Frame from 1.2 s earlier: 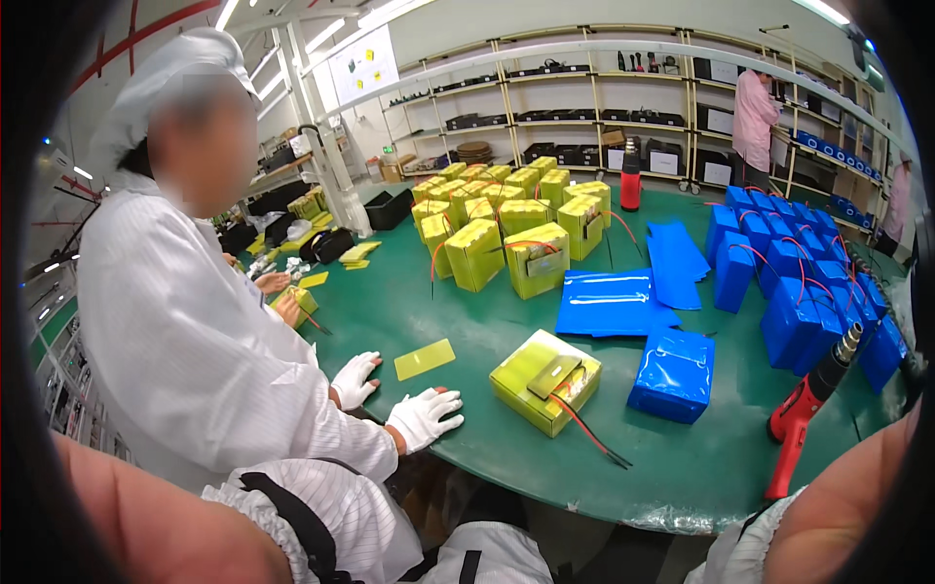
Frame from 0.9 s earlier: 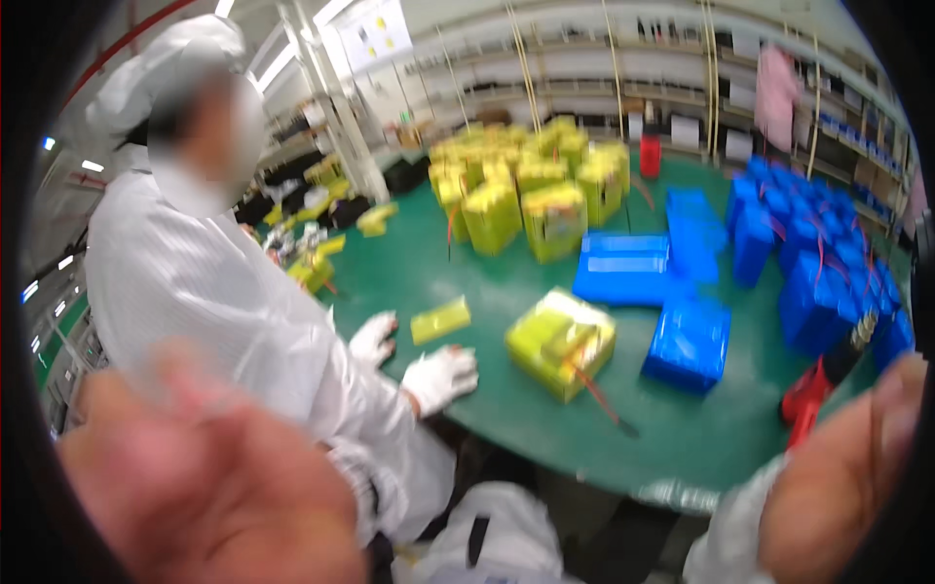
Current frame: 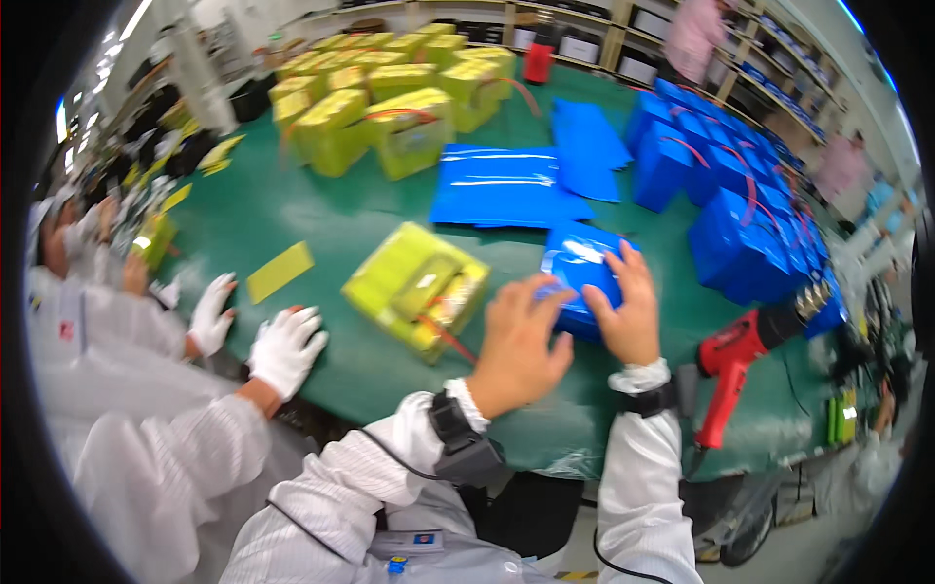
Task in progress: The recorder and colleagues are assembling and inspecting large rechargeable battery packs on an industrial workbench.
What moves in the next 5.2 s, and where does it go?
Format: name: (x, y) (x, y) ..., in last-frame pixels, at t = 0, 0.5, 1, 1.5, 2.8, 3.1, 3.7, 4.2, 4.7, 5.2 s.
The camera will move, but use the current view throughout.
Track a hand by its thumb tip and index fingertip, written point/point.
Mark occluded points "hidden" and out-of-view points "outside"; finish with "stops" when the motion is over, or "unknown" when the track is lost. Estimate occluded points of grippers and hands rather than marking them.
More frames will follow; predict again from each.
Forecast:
left hand: (560, 336)/(567, 292) (572, 297)/(538, 256) (585, 309)/(539, 253) (575, 319)/(546, 251) (580, 323)/(552, 252) (582, 324)/(552, 253) (586, 331)/(560, 262) (577, 323)/(551, 255) (563, 324)/(543, 257) (547, 314)/(542, 254)
right hand: (589, 292)/(610, 257) (635, 279)/(644, 251) (635, 278)/(636, 248) (642, 285)/(638, 254) (634, 283)/(637, 253) (634, 285)/(636, 255) (637, 291)/(639, 257) (636, 282)/(639, 252) (629, 285)/(635, 253) (590, 304)/(614, 247)

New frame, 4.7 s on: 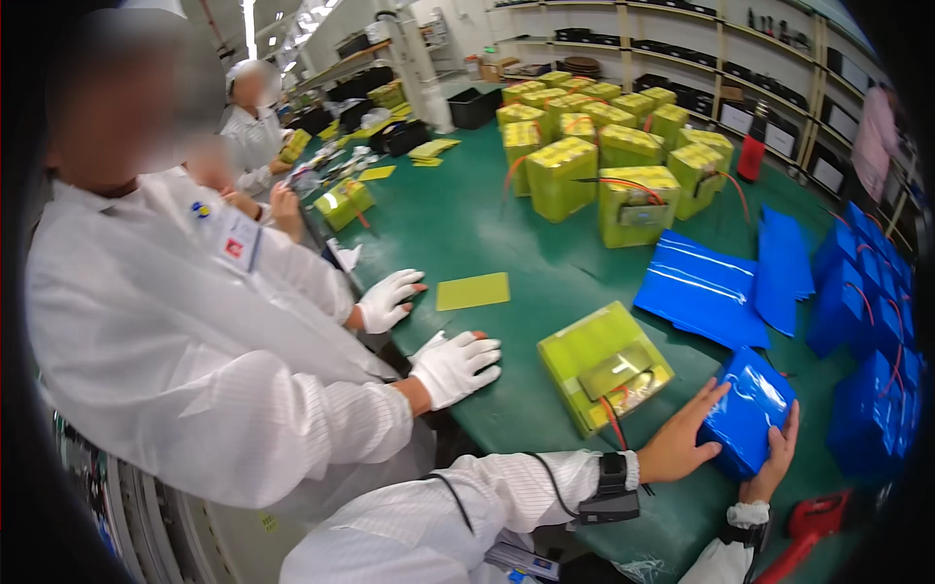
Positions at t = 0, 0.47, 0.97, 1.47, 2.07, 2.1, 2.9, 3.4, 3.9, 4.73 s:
blue shrink-wrapped battery pack: (748, 410) (747, 407) (750, 406) (750, 410) (749, 407) (749, 409) (743, 413) (742, 410) (747, 412) (717, 403)
left hand: (712, 446)/(725, 380) (706, 434)/(726, 378) (709, 439)/(738, 399) (717, 449)/(741, 406) (720, 449)/(743, 404) (720, 449)/(743, 404) (518, 211)/(509, 195) (560, 202)/(570, 164) (678, 259)/(686, 237) (296, 135)/(297, 137)
right hand: (777, 430)/(793, 399) (743, 439)/(782, 392) (721, 457)/(752, 407) (726, 464)/(754, 415) (737, 464)/(758, 417) (737, 464)/(758, 417) (738, 448)/(759, 413) (742, 447)/(762, 414) (743, 450)/(766, 413) (723, 454)/(755, 408)

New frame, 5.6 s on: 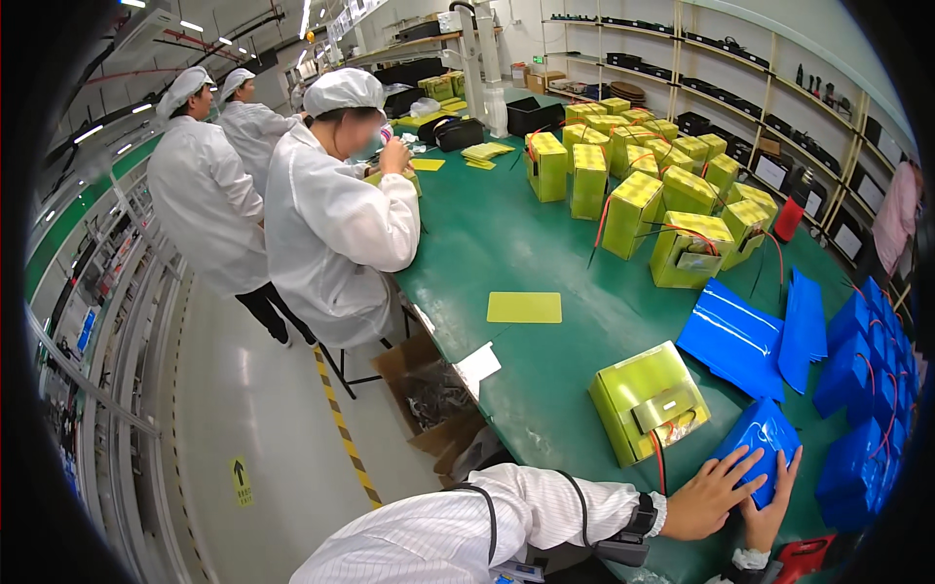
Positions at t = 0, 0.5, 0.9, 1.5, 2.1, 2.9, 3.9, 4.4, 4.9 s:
left hand: (723, 511)/(762, 474) (728, 484)/(757, 441) (723, 479)/(751, 443) (709, 472)/(742, 440) (708, 461)/(738, 433) (704, 446)/(732, 423) (704, 443)/(732, 421) (720, 462)/(738, 429) (719, 458)/(741, 425)
right hand: (747, 491)/(784, 452) (742, 497)/(782, 451) (737, 499)/(775, 450) (727, 492)/(771, 449) (724, 488)/(767, 444) (721, 484)/(765, 441) (717, 483)/(763, 440) (711, 469)/(748, 433) (705, 456)/(736, 427)

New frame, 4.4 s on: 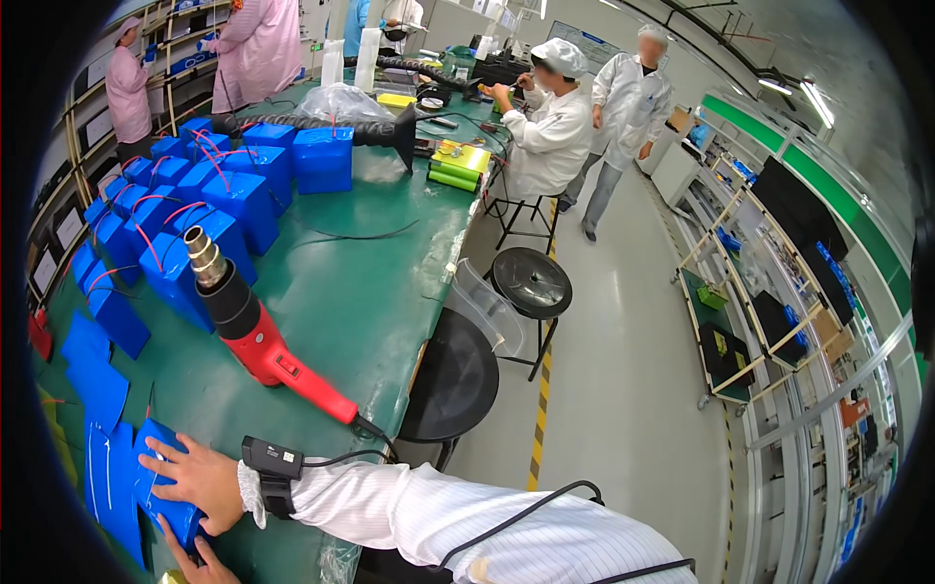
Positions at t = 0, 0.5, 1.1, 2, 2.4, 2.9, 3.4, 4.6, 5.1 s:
left hand: (197, 536)/(164, 516) (195, 533)/(160, 513) (202, 541)/(163, 518) (199, 539)/(170, 524) (196, 537)/(168, 521) (195, 536)/(165, 518) (197, 542)/(166, 520) (192, 549)/(174, 534) (194, 537)/(166, 521)
right hand: (212, 522)/(165, 488) (207, 525)/(168, 499) (216, 524)/(170, 500) (211, 528)/(167, 501) (210, 527)/(168, 503) (208, 527)/(170, 504) (213, 530)/(177, 513) stops

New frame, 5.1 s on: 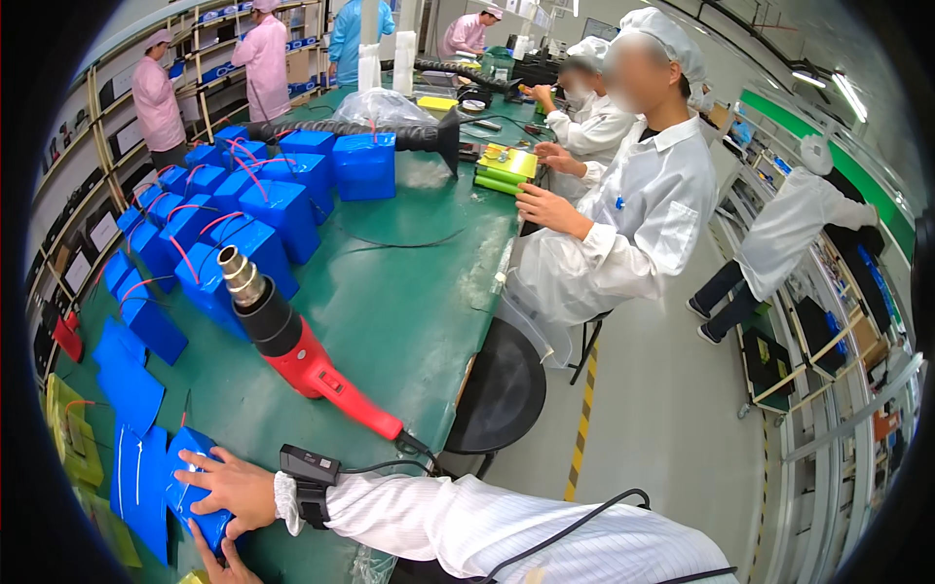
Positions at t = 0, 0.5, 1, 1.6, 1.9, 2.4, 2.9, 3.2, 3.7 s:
right hand: (241, 540)/(208, 514) (245, 535)/(206, 511) (247, 538)/(204, 508) (245, 534)/(206, 509) (247, 531)/(206, 509) (247, 528)/(206, 508) (247, 529)/(205, 507) (248, 522)/(204, 501) (252, 516)/(203, 501)

